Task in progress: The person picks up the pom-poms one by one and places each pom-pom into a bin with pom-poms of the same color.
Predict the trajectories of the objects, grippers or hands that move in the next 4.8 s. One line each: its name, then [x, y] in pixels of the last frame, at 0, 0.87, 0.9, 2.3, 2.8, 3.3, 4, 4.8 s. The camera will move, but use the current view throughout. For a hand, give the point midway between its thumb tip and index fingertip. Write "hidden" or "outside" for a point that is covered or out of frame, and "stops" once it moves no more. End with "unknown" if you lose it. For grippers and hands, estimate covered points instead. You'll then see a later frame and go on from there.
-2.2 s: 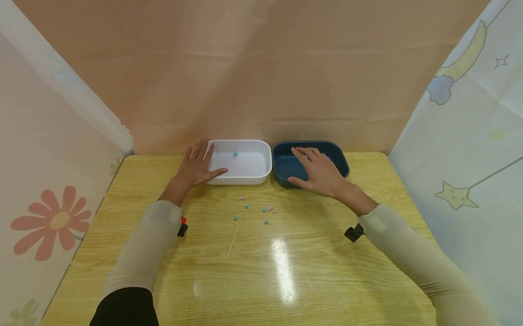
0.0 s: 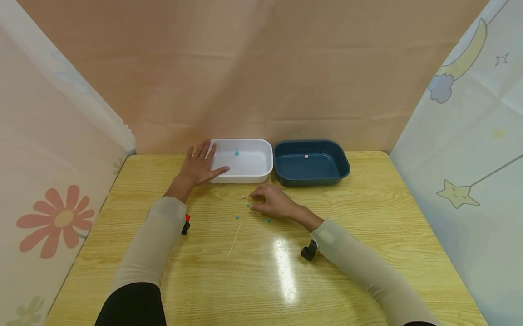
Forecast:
small blue pom-pom: [248, 206] [248, 205] [248, 205] [252, 196] [259, 182] [262, 171] [263, 161] [261, 152]
right hand: [253, 205] [249, 208] [249, 208] [254, 198] [261, 184] [263, 172] [265, 161] [263, 152]

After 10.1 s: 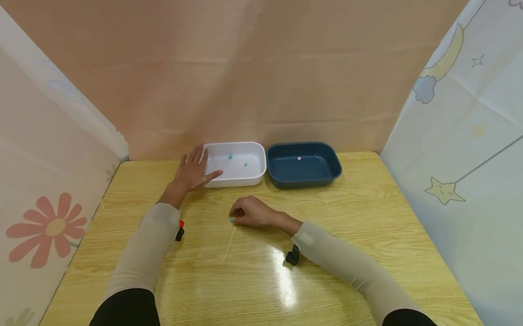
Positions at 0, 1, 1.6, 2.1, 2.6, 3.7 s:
small blue pom-pom: [231, 220] [232, 220] [233, 218] [236, 212] [240, 203] [248, 177]
right hand: [233, 221] [233, 223] [235, 221] [238, 215] [242, 205] [251, 179]

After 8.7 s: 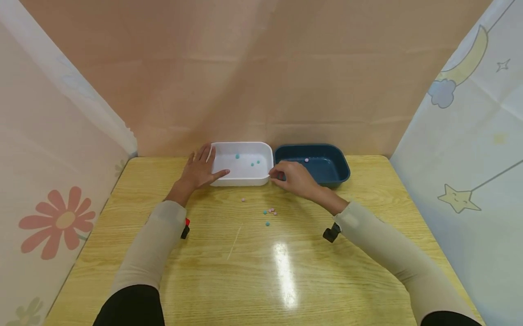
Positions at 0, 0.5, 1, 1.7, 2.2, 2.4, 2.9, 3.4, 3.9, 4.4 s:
small blue pom-pom: [267, 224] [267, 224] [267, 224] [267, 224] [267, 224] [267, 224] [267, 225] [267, 224] [266, 217] [267, 205]
right hand: [274, 179] [277, 189] [277, 203] [274, 218] [270, 225] [271, 226] [271, 228] [270, 227] [269, 220] [269, 208]

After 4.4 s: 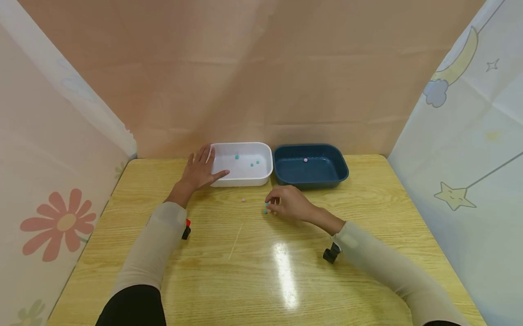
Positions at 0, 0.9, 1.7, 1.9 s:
small blue pom-pom: [267, 205] [267, 182] [265, 166] [264, 162]
right hand: [270, 208] [270, 184] [267, 167] [266, 163]

